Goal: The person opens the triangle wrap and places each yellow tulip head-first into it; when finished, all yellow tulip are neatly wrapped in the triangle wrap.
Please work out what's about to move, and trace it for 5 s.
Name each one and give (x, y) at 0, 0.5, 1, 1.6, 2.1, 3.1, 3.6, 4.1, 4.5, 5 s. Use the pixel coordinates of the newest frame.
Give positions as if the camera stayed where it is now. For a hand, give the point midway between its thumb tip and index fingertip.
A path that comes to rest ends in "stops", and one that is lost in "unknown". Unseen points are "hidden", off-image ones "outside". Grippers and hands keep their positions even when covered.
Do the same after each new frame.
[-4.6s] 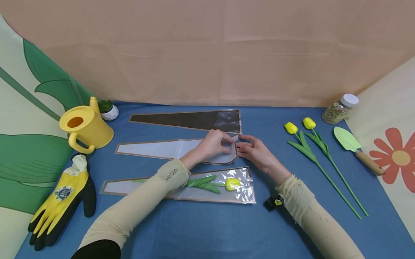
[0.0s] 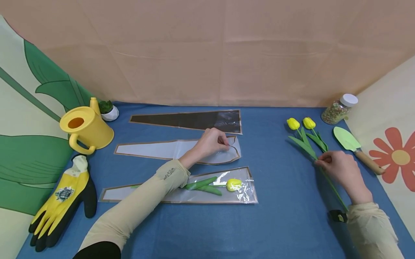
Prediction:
yellow tulip: (313, 154) (325, 133) (329, 128) (315, 131) (303, 131) (289, 133) (284, 133) (280, 135) stops
right hand: (314, 162) (321, 146) (319, 136) (305, 135) (291, 133) (276, 135) (272, 135) (269, 137) stops

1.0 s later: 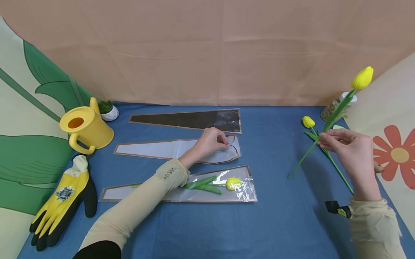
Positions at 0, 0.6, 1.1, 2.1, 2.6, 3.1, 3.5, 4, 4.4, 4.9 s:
yellow tulip: (327, 126) (314, 129) (302, 129) (288, 131) (283, 132) (279, 134) stops
right hand: (318, 135) (304, 134) (290, 132) (275, 134) (271, 134) (268, 136) stops

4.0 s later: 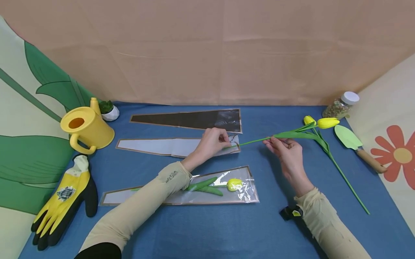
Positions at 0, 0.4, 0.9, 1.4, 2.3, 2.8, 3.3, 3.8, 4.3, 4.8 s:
yellow tulip: (279, 135) (280, 136) (279, 135) (278, 136) (276, 138) (267, 138) (257, 139) (250, 139) (246, 139) (241, 141)
right hand: (269, 137) (269, 137) (268, 137) (268, 138) (265, 139) (257, 139) (249, 140) (242, 140) (238, 142) (233, 143)

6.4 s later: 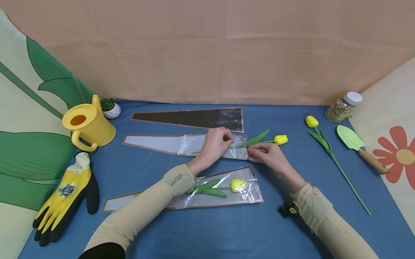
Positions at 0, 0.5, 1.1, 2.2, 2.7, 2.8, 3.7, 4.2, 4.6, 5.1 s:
yellow tulip: (239, 145) (239, 145) (239, 145) (238, 145) (239, 144) (239, 144) (228, 143) (221, 143) (218, 144) (215, 144)
right hand: (247, 150) (269, 144) (272, 142) (268, 138) (265, 137) (265, 136) (254, 140) (247, 143) (244, 143) (241, 143)

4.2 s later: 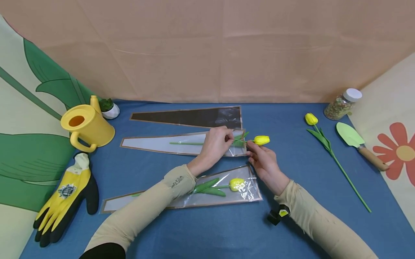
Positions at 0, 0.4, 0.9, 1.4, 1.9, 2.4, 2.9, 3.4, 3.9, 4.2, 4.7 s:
yellow tulip: (220, 142) (217, 143) (214, 143) (212, 144) (212, 146) (212, 148) (210, 148) (201, 148) (194, 147) (191, 147) (191, 147)
right hand: (246, 141) (243, 142) (240, 142) (240, 142) (249, 139) (258, 141) (258, 143) (249, 142) (243, 142) (242, 141) (252, 130)

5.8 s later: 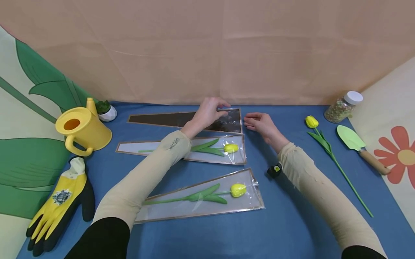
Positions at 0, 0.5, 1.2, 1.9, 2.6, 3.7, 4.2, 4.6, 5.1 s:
left hand: (227, 111) (228, 114) (227, 119) (229, 119) (229, 119) (225, 118) (227, 119) (226, 120) (223, 120)

